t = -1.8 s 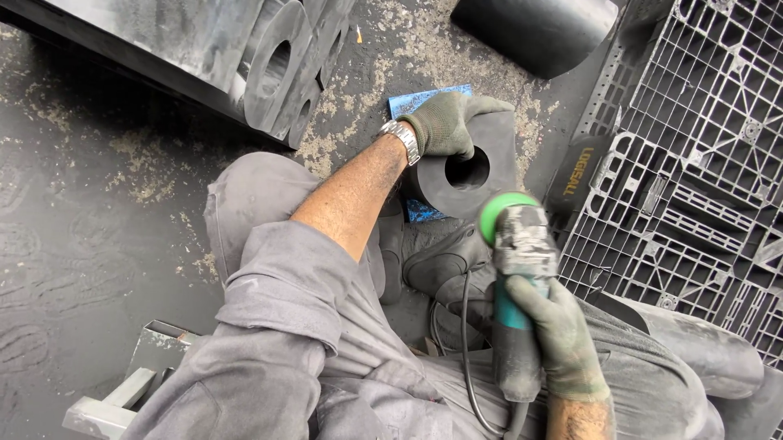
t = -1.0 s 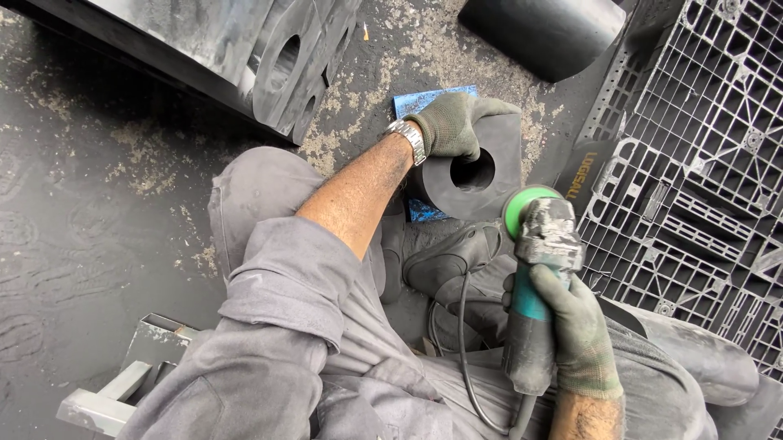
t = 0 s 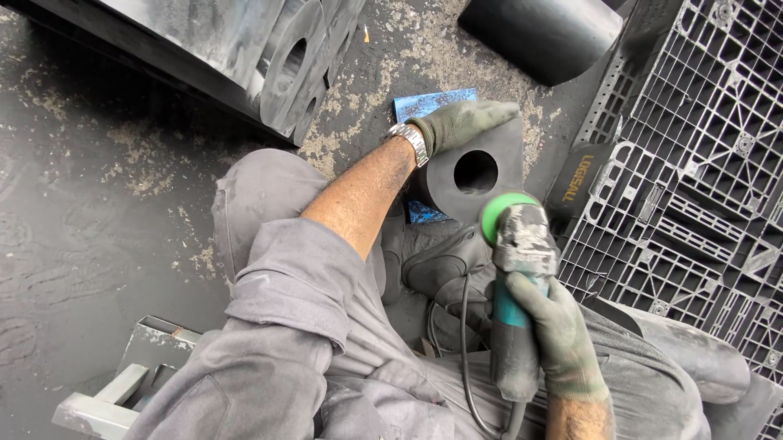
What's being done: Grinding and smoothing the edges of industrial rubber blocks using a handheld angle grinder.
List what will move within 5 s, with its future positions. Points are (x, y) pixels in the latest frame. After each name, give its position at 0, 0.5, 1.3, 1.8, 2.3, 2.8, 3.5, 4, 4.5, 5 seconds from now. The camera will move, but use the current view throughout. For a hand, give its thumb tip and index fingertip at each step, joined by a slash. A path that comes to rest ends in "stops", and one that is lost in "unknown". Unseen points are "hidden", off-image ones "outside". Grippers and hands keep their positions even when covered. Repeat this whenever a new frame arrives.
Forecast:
teal angle grinder with green disc: (519, 291) (563, 281) (530, 299) (520, 296) (530, 306) (526, 299) (517, 289) (520, 283) (532, 292) (529, 289)
left hand: (497, 122)/(520, 109) (505, 132)/(481, 129) (518, 126)/(516, 121) (520, 123)/(515, 119) (521, 123)/(514, 121) (525, 122)/(517, 123) (524, 123)/(516, 120) (524, 118)/(517, 115) (523, 120)/(516, 117) (521, 119)/(513, 122)
right hand: (514, 277)/(499, 275) (577, 270)/(549, 260) (532, 291)/(517, 290) (519, 288)/(507, 286) (527, 292)/(514, 287) (527, 287)/(512, 283) (513, 282)/(501, 277) (514, 274)/(503, 269) (533, 277)/(514, 275) (535, 277)/(515, 278)

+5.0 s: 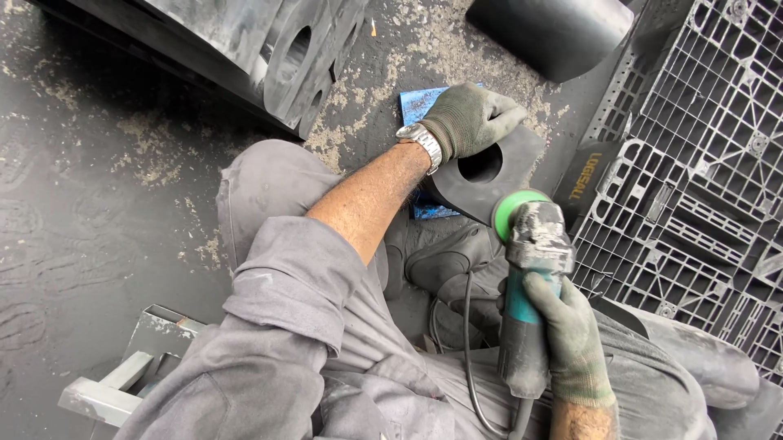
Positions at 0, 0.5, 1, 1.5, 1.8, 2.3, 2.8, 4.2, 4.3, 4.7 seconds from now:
teal angle grinder with green disc: (530, 288) (508, 282) (507, 274) (522, 273) (519, 265) (532, 306) (508, 300) (523, 287) (526, 285) (516, 262)
left hand: (525, 115)/(517, 117) (525, 116)/(519, 113) (525, 111)/(517, 111) (526, 112)/(515, 116) (524, 112)/(516, 112) (525, 109)/(506, 128) (527, 106)/(509, 120) (527, 107)/(506, 126) (527, 108)/(507, 127) (523, 107)/(514, 115)
right hand: (535, 276)/(516, 277) (514, 276)/(501, 273) (510, 268)/(495, 268) (519, 260)/(503, 259) (524, 251)/(510, 250) (543, 293)/(523, 288) (515, 293)/(499, 286) (532, 280)/(507, 277) (537, 275)/(510, 276) (525, 253)/(502, 255)

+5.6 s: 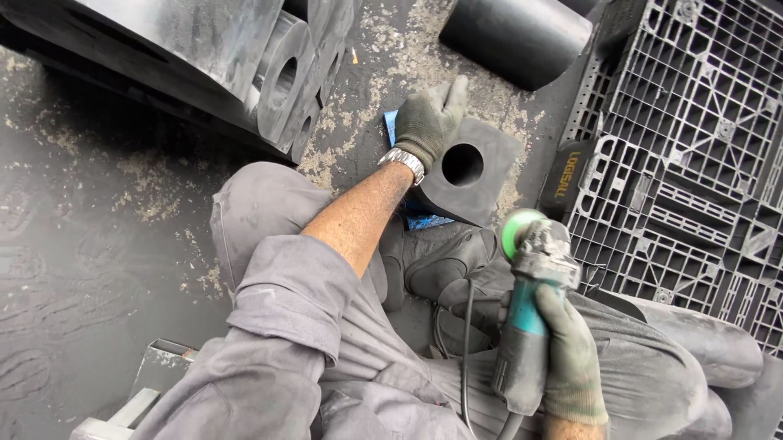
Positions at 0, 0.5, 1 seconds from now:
teal angle grinder with green disc: (531, 303) (603, 324) (589, 321)
dark rubber block with round hole: (461, 167) (472, 180) (461, 192)
left hand: (463, 83)/(461, 111) (481, 233)/(468, 191) (478, 176)/(434, 156)
right hand: (546, 291)/(519, 287) (636, 317)/(597, 302) (615, 313)/(581, 299)

